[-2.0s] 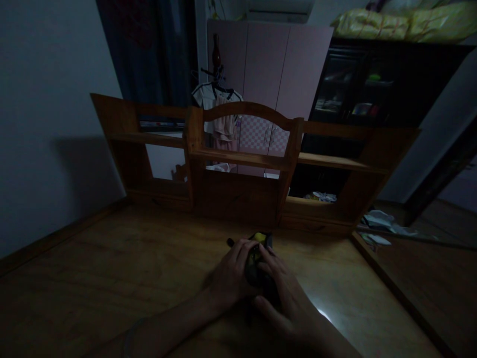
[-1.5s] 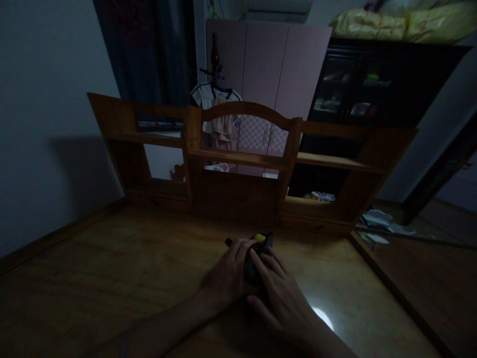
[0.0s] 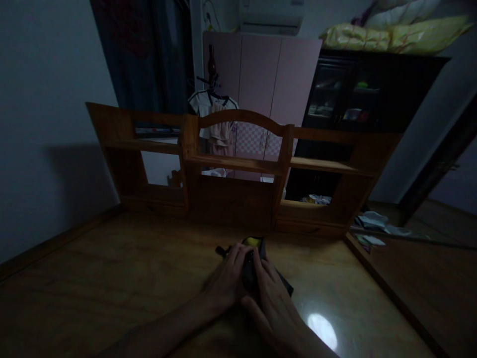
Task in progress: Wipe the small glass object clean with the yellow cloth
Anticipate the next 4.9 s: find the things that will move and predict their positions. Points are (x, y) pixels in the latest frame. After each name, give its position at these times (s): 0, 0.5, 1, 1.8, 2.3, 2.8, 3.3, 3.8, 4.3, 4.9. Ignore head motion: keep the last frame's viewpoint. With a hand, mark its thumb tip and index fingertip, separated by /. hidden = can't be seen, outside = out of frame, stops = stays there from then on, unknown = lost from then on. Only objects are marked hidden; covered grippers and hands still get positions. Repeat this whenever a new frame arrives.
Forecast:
left hand: (248, 278)/(254, 250) (257, 288)/(254, 249) (251, 274)/(252, 246) (254, 278)/(251, 245) (252, 274)/(250, 244) (255, 276)/(251, 245) (261, 287)/(254, 248) (261, 288)/(254, 249) (261, 288)/(256, 251) (265, 294)/(257, 251)
right hand: (245, 300)/(256, 256) (260, 276)/(266, 243) (249, 297)/(256, 256) (250, 299)/(250, 256) (249, 297)/(248, 253) (254, 292)/(255, 252) (254, 286)/(252, 249) (258, 289)/(258, 253) (252, 298)/(248, 255) (256, 288)/(249, 254)

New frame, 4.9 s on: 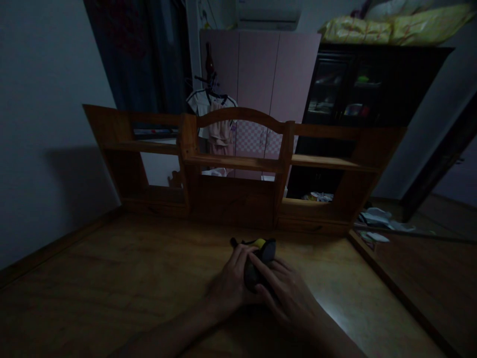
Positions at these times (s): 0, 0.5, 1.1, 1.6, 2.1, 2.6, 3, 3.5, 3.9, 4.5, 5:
left hand: (268, 295)/(260, 252) (268, 295)/(258, 251) (266, 293)/(256, 248) (262, 287)/(254, 247) (256, 283)/(256, 248) (258, 284)/(254, 247) (261, 289)/(258, 250) (262, 290)/(256, 250) (267, 294)/(261, 256) (260, 283)/(259, 252) (262, 291)/(257, 249)
right hand: (260, 290)/(251, 255) (266, 282)/(264, 249) (267, 281)/(265, 249) (258, 290)/(256, 253) (254, 292)/(250, 255) (254, 302)/(261, 252) (256, 297)/(252, 255) (254, 306)/(257, 255) (261, 296)/(261, 253) (246, 311)/(242, 264) (257, 305)/(259, 254)

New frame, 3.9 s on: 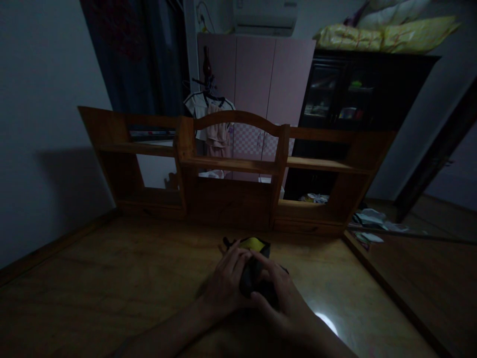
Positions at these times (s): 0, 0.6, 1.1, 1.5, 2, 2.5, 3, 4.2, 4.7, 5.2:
left hand: (263, 295)/(256, 257) (255, 285)/(255, 253) (258, 292)/(253, 250) (259, 295)/(254, 252) (255, 289)/(254, 255) (254, 290)/(252, 251) (255, 289)/(251, 251) stops
right hand: (256, 297)/(257, 254) (241, 312)/(237, 265) (252, 305)/(254, 255) (258, 293)/(258, 253) (252, 301)/(248, 261) (243, 308)/(243, 259) (252, 292)/(253, 252) (254, 289)/(250, 253) (253, 298)/(250, 256) (255, 296)/(251, 256)

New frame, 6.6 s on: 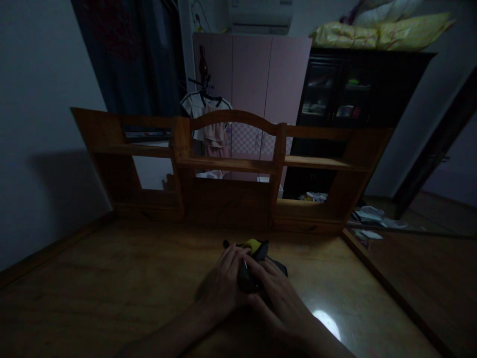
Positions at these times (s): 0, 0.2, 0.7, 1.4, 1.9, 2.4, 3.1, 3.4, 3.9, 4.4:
right hand: (251, 301)/(247, 258) (255, 293)/(251, 256) (251, 298)/(246, 257) (246, 312)/(241, 263) (257, 289)/(254, 255) (252, 300)/(250, 259) stops

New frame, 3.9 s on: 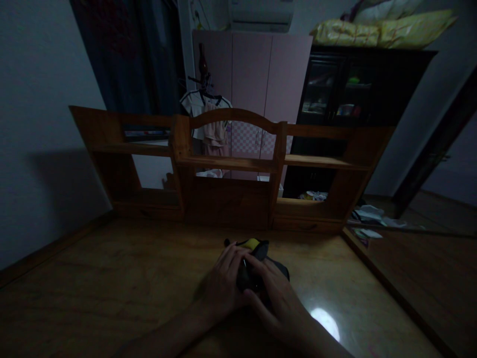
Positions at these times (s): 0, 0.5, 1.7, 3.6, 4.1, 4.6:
yellow and dark gray cloth: (259, 251) (259, 250) (259, 251) (267, 271) (266, 270) (265, 267)
left hand: (256, 286)/(251, 255) (254, 286)/(252, 255) (254, 286)/(252, 254) (267, 298)/(256, 254) (266, 298)/(255, 253) (260, 291)/(258, 259)

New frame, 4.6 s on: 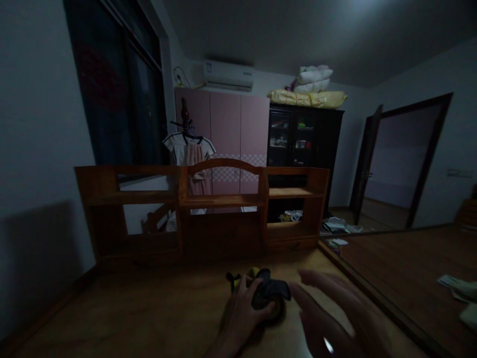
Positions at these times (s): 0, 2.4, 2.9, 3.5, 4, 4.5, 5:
yellow and dark gray cloth: (271, 286) hidden (275, 274) (266, 280) (268, 286) (268, 284) (277, 297)
left hand: (271, 308)/(264, 281) (273, 308)/(256, 269) (276, 312)/(258, 270) (271, 305)/(253, 269) (274, 314)/(265, 276) (274, 310)/(262, 273) (271, 303)/(260, 272)

